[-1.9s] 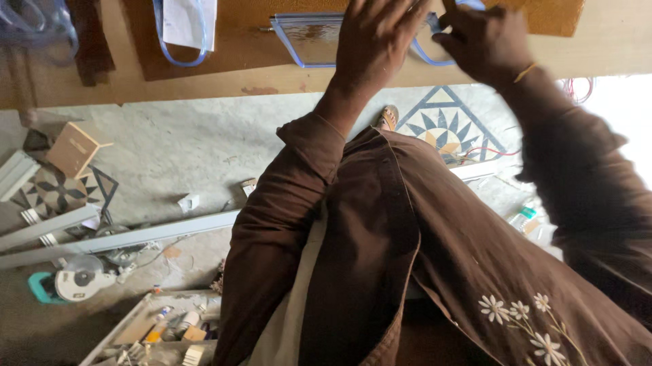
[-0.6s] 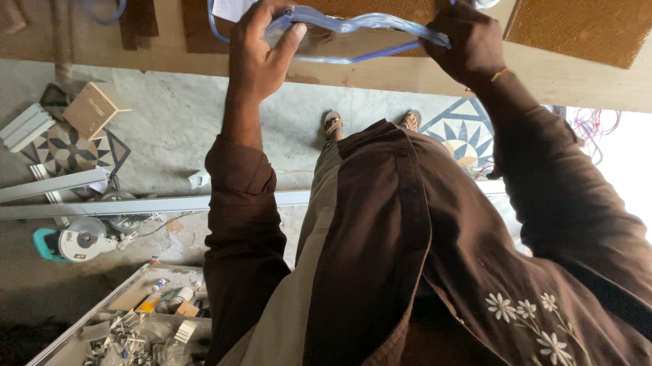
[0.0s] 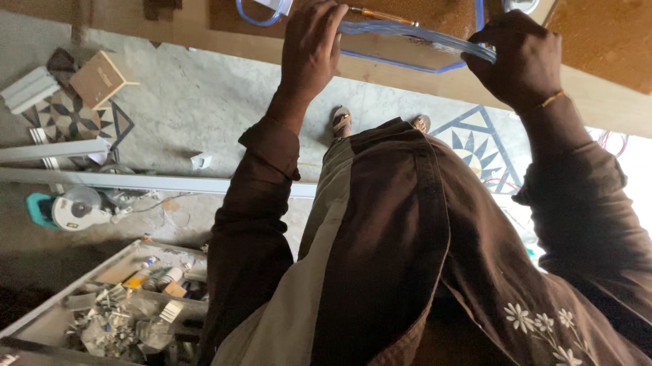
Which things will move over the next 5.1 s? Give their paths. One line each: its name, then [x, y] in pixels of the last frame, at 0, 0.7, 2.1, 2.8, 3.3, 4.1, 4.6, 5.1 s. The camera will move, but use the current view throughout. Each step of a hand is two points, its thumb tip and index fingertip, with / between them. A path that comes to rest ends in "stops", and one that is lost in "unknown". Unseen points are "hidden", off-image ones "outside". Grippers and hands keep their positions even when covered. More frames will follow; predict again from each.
textured glass pane with blue edging: [395, 48] [407, 50] [410, 48] [407, 49] [410, 47] [416, 51] [426, 49] [374, 38]
translucent blue gasket strip: [413, 33] [486, 35] [486, 15] [487, 12] [486, 15] [479, 31] [483, 24] [489, 34]
left hand: [336, 34]/[340, 6] [347, 32]/outside [378, 30]/outside [383, 38]/outside [389, 31]/[398, 4] [405, 39]/[420, 3] [422, 36]/[433, 10] [439, 42]/[450, 20]
right hand: [468, 53]/[476, 41] [590, 33]/[583, 42] [577, 19]/[578, 16] [573, 8]/[567, 7] [580, 4]/[565, 11] [549, 39]/[552, 34] [542, 37]/[542, 29] [524, 45]/[533, 37]

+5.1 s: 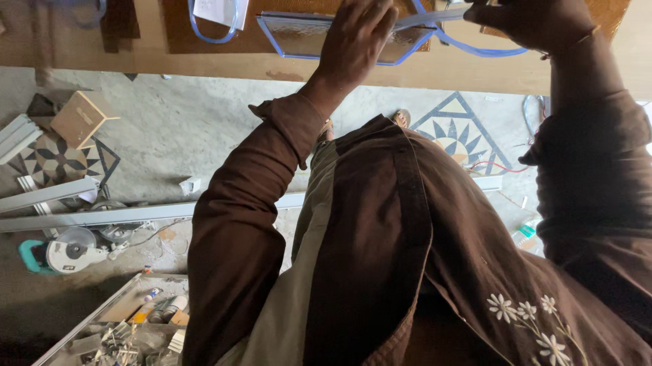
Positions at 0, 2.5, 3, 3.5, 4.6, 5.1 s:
translucent blue gasket strip: [433, 17] [429, 48] [433, 59] hidden hidden [472, 45]
yellow hacksaw blade: hidden hidden [438, 39] hidden [436, 42] [434, 56]
right hand: [468, 23]/[476, 14] [442, 57]/[441, 34] [444, 69]/[439, 27] [436, 70]/[445, 33] [428, 76]/[441, 39] [425, 86]/[443, 45]

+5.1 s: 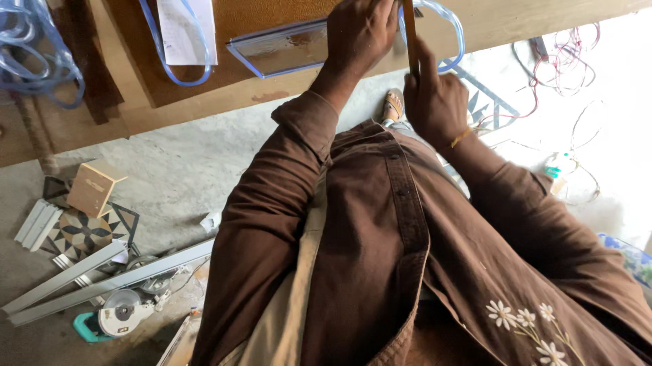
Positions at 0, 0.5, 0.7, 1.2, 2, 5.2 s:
translucent blue gasket strip: [445, 13] [439, 15] [450, 20] [414, 34] [414, 34] outside
yellow hacksaw blade: [411, 36] [410, 27] [412, 23] outside outside [486, 16]
left hand: [397, 2]/outside [399, 4]/outside [399, 5]/outside [382, 3]/outside [378, 27]/outside outside
right hand: [410, 67]/[416, 23] [412, 57]/[418, 15] [419, 56]/[424, 21] [517, 3]/outside outside [470, 21]/[460, 25]

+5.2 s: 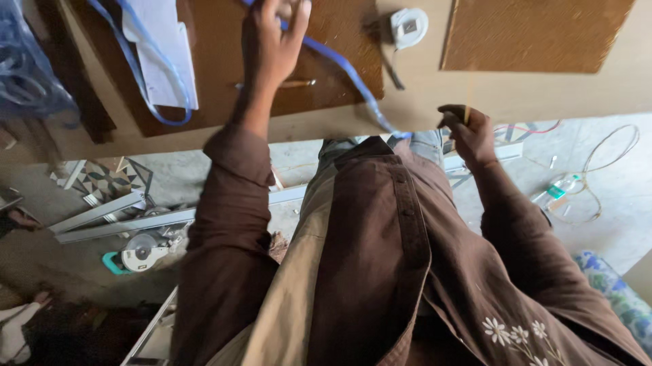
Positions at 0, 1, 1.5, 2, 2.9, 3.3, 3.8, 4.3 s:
translucent blue gasket strip: [344, 66] [362, 139] [392, 118] [362, 165] [456, 193] [459, 174] [421, 183] [417, 173]
yellow hacksaw blade: [468, 107] [436, 197] hidden hidden [413, 299] [502, 223] [467, 239] [489, 244]
left hand: [304, 28]/[292, 18] [293, 110]/[314, 99] unknown
right hand: [450, 109]/[442, 106] [412, 216]/[424, 209] [569, 212]/[585, 215] [574, 200]/[591, 210] [443, 264]/[443, 271] [444, 236]/[435, 219] [439, 238]/[428, 233] [472, 241]/[467, 231]

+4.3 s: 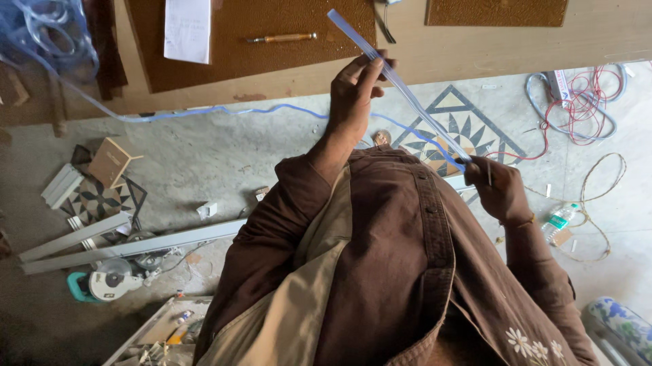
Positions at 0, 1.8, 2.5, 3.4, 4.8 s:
brown textured glass pane: [496, 11] hidden [525, 15] outside outside
translucent blue gasket strip: [410, 97] [642, 49] [608, 35] outside outside
yellow hacksaw blade: [488, 168] [635, 89] [629, 38] hidden outside
right hand: [471, 165]/[464, 162] [601, 89]/[609, 103] [575, 73]/[587, 79] outside outside

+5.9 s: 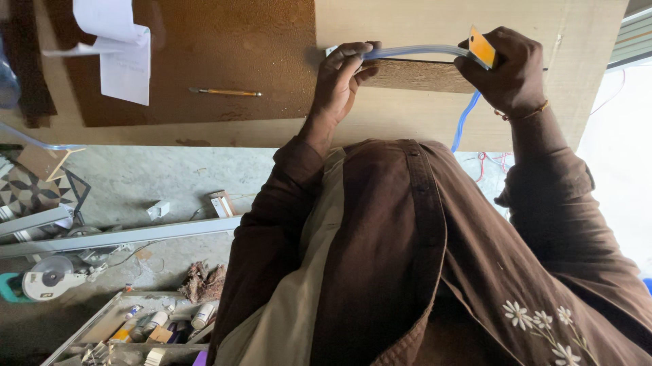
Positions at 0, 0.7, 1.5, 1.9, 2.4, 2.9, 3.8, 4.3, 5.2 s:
brown textured glass pane: [428, 75] [428, 77] [426, 74] [435, 75] [452, 79] [451, 86] [457, 78] [435, 78] [439, 80]
translucent blue gasket strip: [418, 49] [423, 55] [425, 53] [431, 54] [456, 98] [501, 56] [521, 51] [531, 60] [541, 64]
yellow hacksaw blade: [482, 48] [501, 45] [482, 31] [467, 43] [541, 38] [620, 33] [603, 26] [612, 45] [564, 47]
left hand: [361, 54]/[368, 47] [371, 65]/[375, 49] [371, 64]/[388, 43] [379, 62]/[395, 38] [391, 68]/[398, 40] [401, 71]/[419, 43] [434, 70]/[452, 45] [464, 68]/[484, 46] [516, 71]/[538, 49]
right hand: [463, 60]/[472, 56] [467, 65]/[477, 56] [461, 63]/[472, 53] [460, 60]/[476, 56] [504, 145]/[491, 141] [581, 53]/[577, 38] [580, 61]/[588, 49] [577, 73]/[579, 50] [559, 74]/[569, 64]

